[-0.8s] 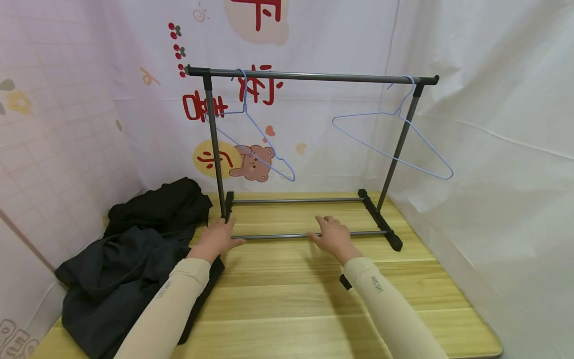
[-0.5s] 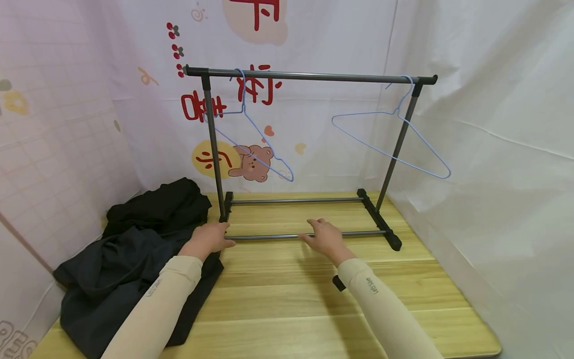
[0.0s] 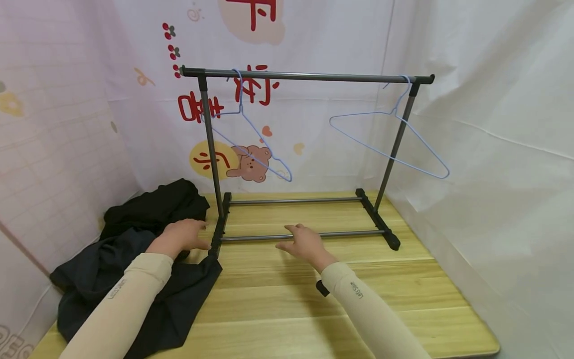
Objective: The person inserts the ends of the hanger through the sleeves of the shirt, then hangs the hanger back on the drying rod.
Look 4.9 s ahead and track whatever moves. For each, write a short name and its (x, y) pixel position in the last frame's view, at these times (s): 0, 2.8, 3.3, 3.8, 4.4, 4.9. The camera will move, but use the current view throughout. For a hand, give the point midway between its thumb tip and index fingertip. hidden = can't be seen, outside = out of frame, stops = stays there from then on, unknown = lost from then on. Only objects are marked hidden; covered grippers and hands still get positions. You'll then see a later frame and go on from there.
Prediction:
dark navy button-up shirt: (106, 279) (152, 290) (183, 268) (219, 255) (228, 255) (239, 250)
right hand: (281, 238) (206, 290) (219, 248) (254, 211) (279, 223) (287, 221)

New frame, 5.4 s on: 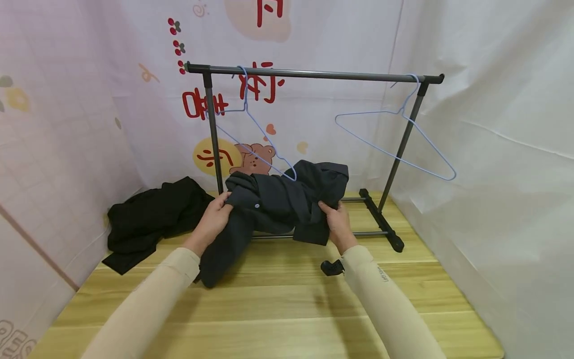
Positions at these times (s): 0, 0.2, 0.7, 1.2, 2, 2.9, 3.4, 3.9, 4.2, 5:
dark navy button-up shirt: (269, 207) (277, 222) (276, 243) (278, 240) (277, 234) (278, 242) (277, 240) (277, 240) (285, 238) (285, 225)
left hand: (236, 200) (251, 222) (250, 256) (251, 227) (260, 220) (257, 205) (253, 201) (250, 199) (260, 229) (222, 217)
right hand: (321, 199) (318, 212) (337, 238) (333, 208) (269, 243) (312, 215) (303, 211) (302, 211) (325, 195) (347, 189)

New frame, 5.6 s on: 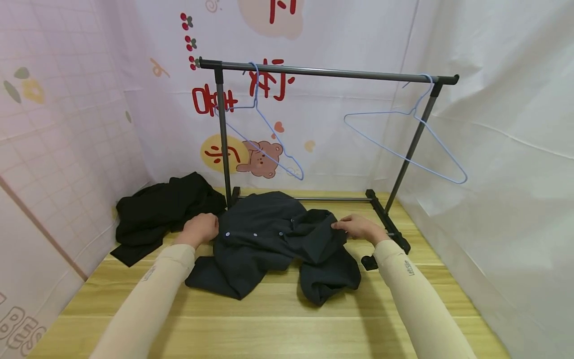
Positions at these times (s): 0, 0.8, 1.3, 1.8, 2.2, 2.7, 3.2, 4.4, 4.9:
dark navy button-up shirt: (278, 242) (284, 244) (284, 246) (286, 246) (287, 244) (286, 237) (283, 248) stops
left hand: (216, 232) (252, 233) (269, 206) (270, 216) (252, 225) (227, 204) (218, 218) (274, 231) (271, 211)
right hand: (336, 224) (324, 217) (313, 227) (318, 214) (330, 205) (341, 200) (333, 216) (316, 238) (309, 212)

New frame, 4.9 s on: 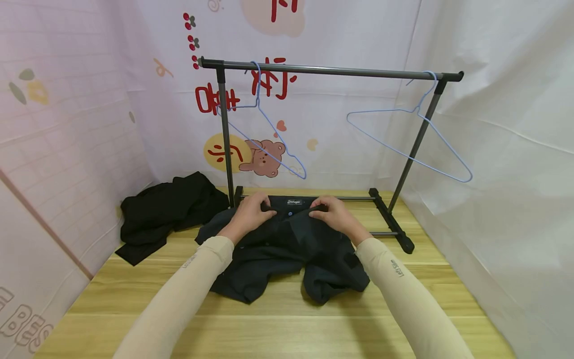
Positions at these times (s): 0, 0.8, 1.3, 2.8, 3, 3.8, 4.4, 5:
light blue wire hanger: (412, 134) (412, 134) (412, 134) (412, 134) (408, 134) (405, 126) (387, 142) (362, 188)
left hand: (273, 210) (255, 236) (269, 222) (269, 225) (270, 225) (270, 225) (269, 224) (268, 220)
right hand: (311, 211) (314, 230) (316, 228) (447, 134) (441, 136) (433, 131) (423, 147) (397, 184)

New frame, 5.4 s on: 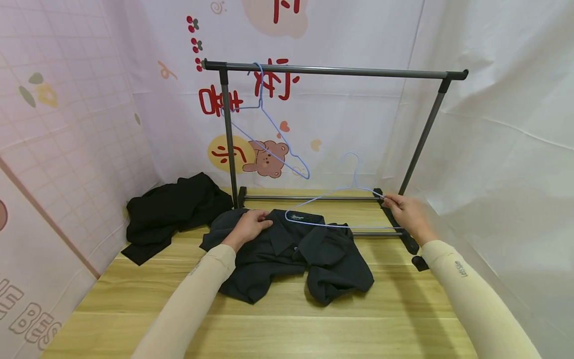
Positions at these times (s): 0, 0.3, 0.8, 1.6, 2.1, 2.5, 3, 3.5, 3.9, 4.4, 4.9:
dark navy button-up shirt: (289, 255) (289, 256) (289, 256) (288, 255) (288, 255) (288, 255) (289, 252) (294, 247) (296, 245) (294, 237) (296, 245)
light blue wire hanger: (352, 207) (338, 214) (312, 223) (290, 228) (293, 228) (293, 228) (304, 228) (328, 223) (332, 221) (336, 217) (341, 221)
left hand: (271, 219) (274, 219) (276, 220) (283, 215) (286, 215) (288, 215) (273, 222) (239, 218) (243, 213) (237, 187) unknown
right hand: (386, 199) (369, 204) (341, 214) (317, 221) (296, 216) (293, 226) (310, 224) (335, 216) (339, 214) (343, 207) (348, 211)

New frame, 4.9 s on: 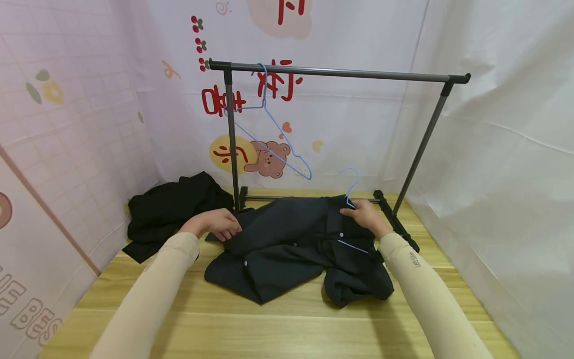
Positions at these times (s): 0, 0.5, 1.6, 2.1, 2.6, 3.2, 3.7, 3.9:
dark navy button-up shirt: (298, 245) (297, 244) (290, 242) (287, 241) (286, 240) (287, 244) stops

